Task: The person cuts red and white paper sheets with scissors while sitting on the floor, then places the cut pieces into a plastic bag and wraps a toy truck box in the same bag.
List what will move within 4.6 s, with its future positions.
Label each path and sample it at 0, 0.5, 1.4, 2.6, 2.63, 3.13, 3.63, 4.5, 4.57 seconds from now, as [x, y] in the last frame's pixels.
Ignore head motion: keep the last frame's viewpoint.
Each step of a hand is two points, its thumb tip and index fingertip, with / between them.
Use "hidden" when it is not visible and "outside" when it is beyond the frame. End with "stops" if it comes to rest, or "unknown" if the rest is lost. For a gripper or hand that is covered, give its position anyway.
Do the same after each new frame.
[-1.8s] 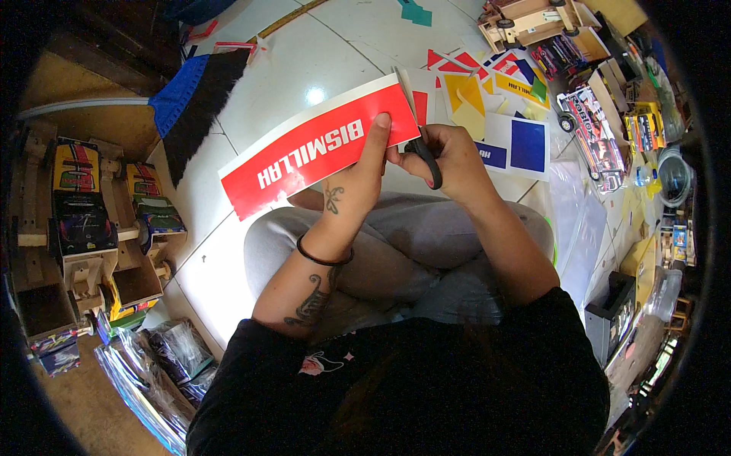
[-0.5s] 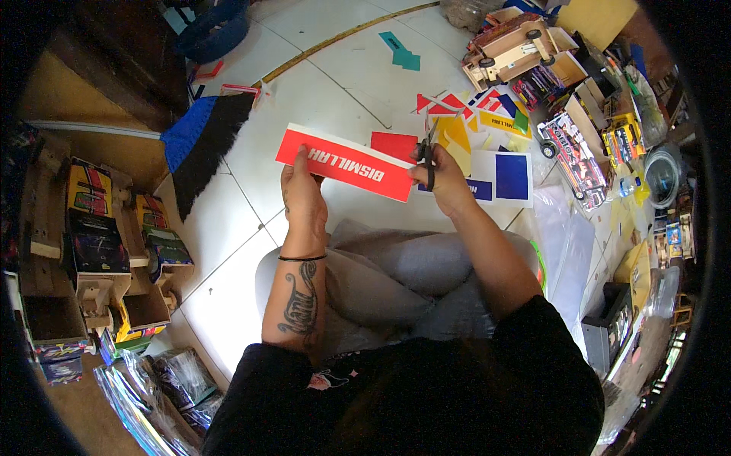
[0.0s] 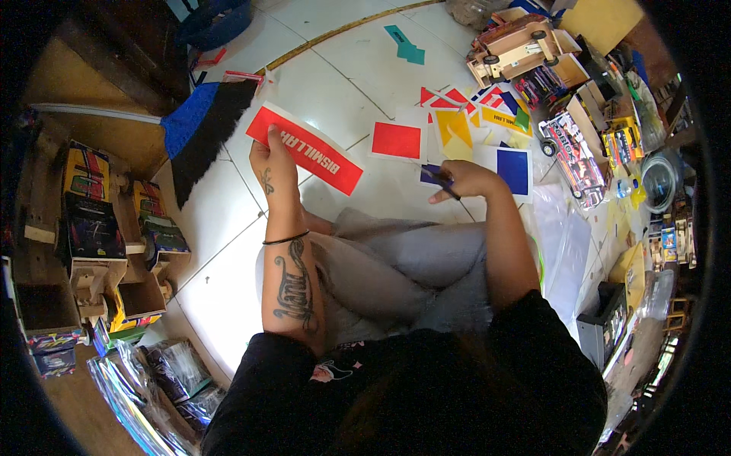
black-handled scissors: [440, 181] [419, 126] [469, 123] [474, 106] [475, 107] [434, 154] [414, 175] stops
red BISMILLAH sticker: [306, 149] [396, 137] [412, 54] stops
white sheet with a red rectangle: [396, 140] [396, 140] [396, 140] [385, 130] [384, 129] [330, 116] [331, 121] stops
left hand: [270, 125]/[282, 126] [318, 140]/[297, 143] [398, 160]/[363, 137] [364, 141]/[363, 137] [361, 137]/[359, 133] [318, 130]/[311, 129] [315, 137]/[307, 130] stops
right hand: [430, 195]/[437, 182] [408, 137]/[416, 123] [461, 139]/[460, 131] [445, 127]/[462, 99] [447, 127]/[463, 102] [419, 181]/[421, 161] [402, 209]/[417, 198] stops

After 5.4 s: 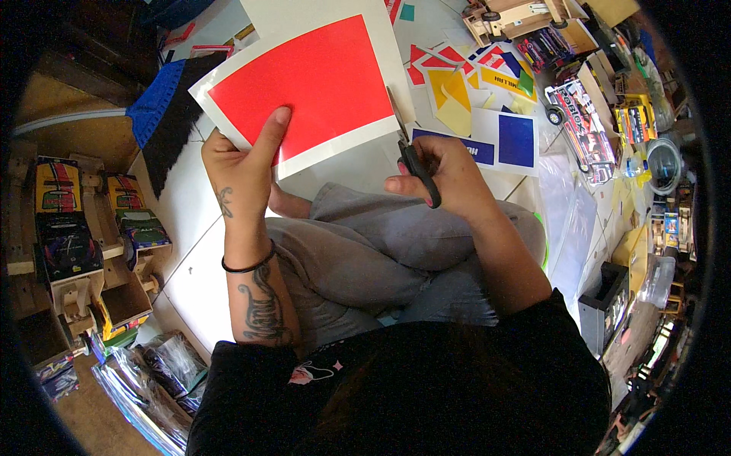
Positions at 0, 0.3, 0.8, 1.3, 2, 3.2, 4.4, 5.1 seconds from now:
black-handled scissors: [405, 145] [406, 144] [408, 141] [414, 141] [425, 144] [436, 151] [433, 136] [438, 134]
white sheet with a red rectangle: [304, 90] [307, 91] [312, 92] [319, 95] [333, 101] [349, 110] [364, 126] [365, 123]
right hand: [385, 190]/[412, 174] [384, 187]/[412, 174] [384, 184]/[414, 173] [385, 181]/[414, 167] [392, 167]/[415, 163] [399, 162]/[416, 151] [407, 151]/[416, 138] [411, 146]/[423, 147]

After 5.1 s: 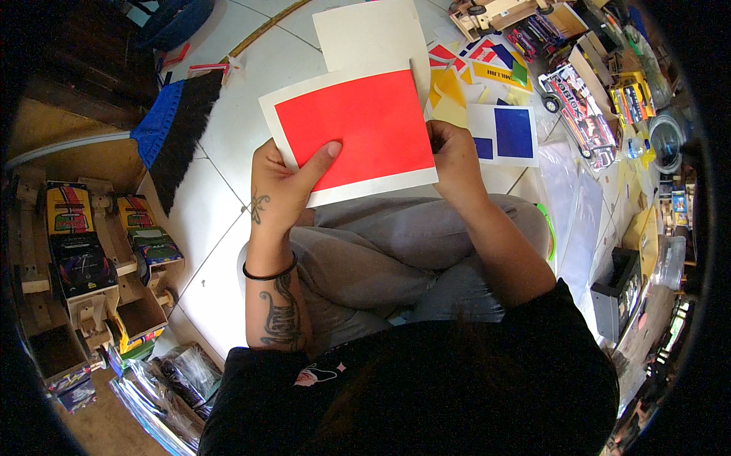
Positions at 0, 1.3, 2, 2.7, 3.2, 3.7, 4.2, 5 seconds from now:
black-handled scissors: [429, 133] [486, 98] [383, 167] [391, 158] [391, 152] [391, 149] [393, 147] [399, 146]
white sheet with a red rectangle: [356, 130] [348, 113] [277, 103] [294, 109] [293, 103] [292, 102] [298, 103] [318, 111]
left hand: [336, 145]/[328, 138] [246, 117]/[308, 102] [277, 117]/[277, 120] [297, 125]/[296, 126] [297, 120]/[295, 120] [298, 120]/[294, 119] [305, 122]/[304, 122] [324, 127]/[321, 124]
right hand: [404, 148]/[416, 148] [442, 103]/[463, 82] [378, 206]/[391, 191] [378, 199]/[399, 186] [376, 192]/[399, 179] [376, 188]/[403, 179] [375, 186]/[407, 176] [378, 175]/[404, 168]

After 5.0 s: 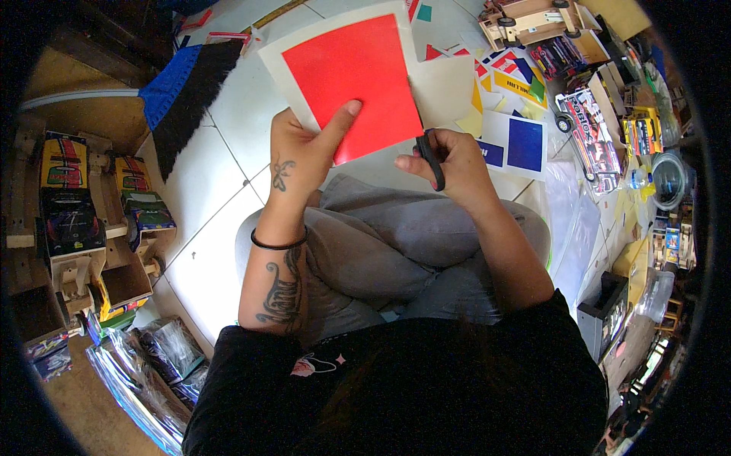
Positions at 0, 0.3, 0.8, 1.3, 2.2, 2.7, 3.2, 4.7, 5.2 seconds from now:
black-handled scissors: [423, 138] [430, 140] [439, 149] [445, 148] [451, 145] [448, 139] [443, 140] [499, 107] [413, 147]
white sheet with a red rectangle: [352, 88] [361, 91] [373, 97] [387, 107] [395, 113] [398, 117] [394, 115] [398, 101] [306, 72]
left hand: [357, 104]/[351, 101] [364, 108]/[360, 106] [376, 114]/[371, 114] [386, 122]/[381, 119] [394, 130]/[389, 127] [397, 133]/[392, 128] [394, 133]/[386, 129] [299, 90]/[358, 83] [291, 83]/[292, 96]
right hand: [398, 163]/[424, 160] [402, 160]/[426, 158] [405, 156]/[428, 151] [413, 148]/[430, 146] [421, 147]/[435, 147] [424, 143]/[436, 145] [423, 147]/[433, 145] [462, 113]/[474, 95] [396, 178]/[407, 158]

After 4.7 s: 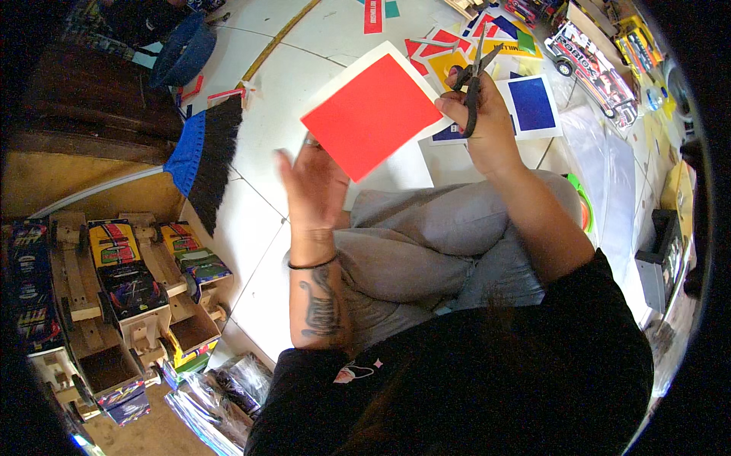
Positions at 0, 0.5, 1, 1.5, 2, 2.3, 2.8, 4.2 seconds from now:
black-handled scissors: [474, 82] [408, 151] [402, 147] [403, 141] [403, 139] [405, 138] [407, 136] [422, 134]
white sheet with a red rectangle: [372, 116] [288, 119] [303, 117] [306, 114] [305, 113] [309, 112] [315, 112] [343, 120]
left hand: [281, 142]/[332, 113] [278, 133]/[285, 143] [295, 131]/[299, 142] [300, 130]/[302, 139] [300, 130]/[302, 135] [304, 131]/[304, 134] [309, 132]/[310, 134] [337, 131]/[335, 138]
right hand: [439, 103]/[447, 80] [400, 185]/[408, 162] [396, 185]/[412, 177] [392, 179]/[419, 167] [390, 177]/[422, 165] [390, 177]/[424, 165] [392, 173]/[424, 162] [395, 158]/[424, 147]

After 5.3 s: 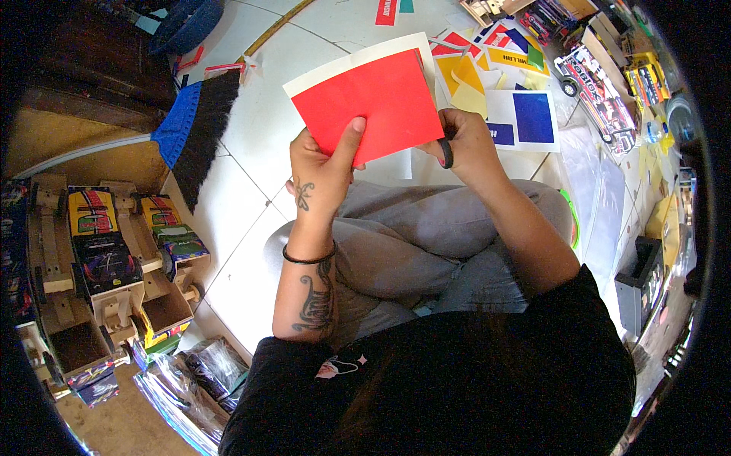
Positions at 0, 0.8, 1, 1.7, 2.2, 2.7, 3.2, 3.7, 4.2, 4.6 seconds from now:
black-handled scissors: [442, 137] [443, 137] [444, 137] [448, 104] [419, 127] [397, 152] [396, 144] [396, 140] stops
white sheet with a red rectangle: [368, 108] [369, 110] [370, 110] [377, 120] [302, 97] [304, 94] [304, 92] [302, 91] [309, 91] [314, 92]
right hand: [414, 143]/[428, 134] [415, 143]/[428, 133] [414, 148]/[427, 136] [419, 132]/[426, 99] [397, 165]/[417, 148] [389, 192]/[410, 183] [385, 184]/[411, 172] [385, 182]/[417, 169] stops

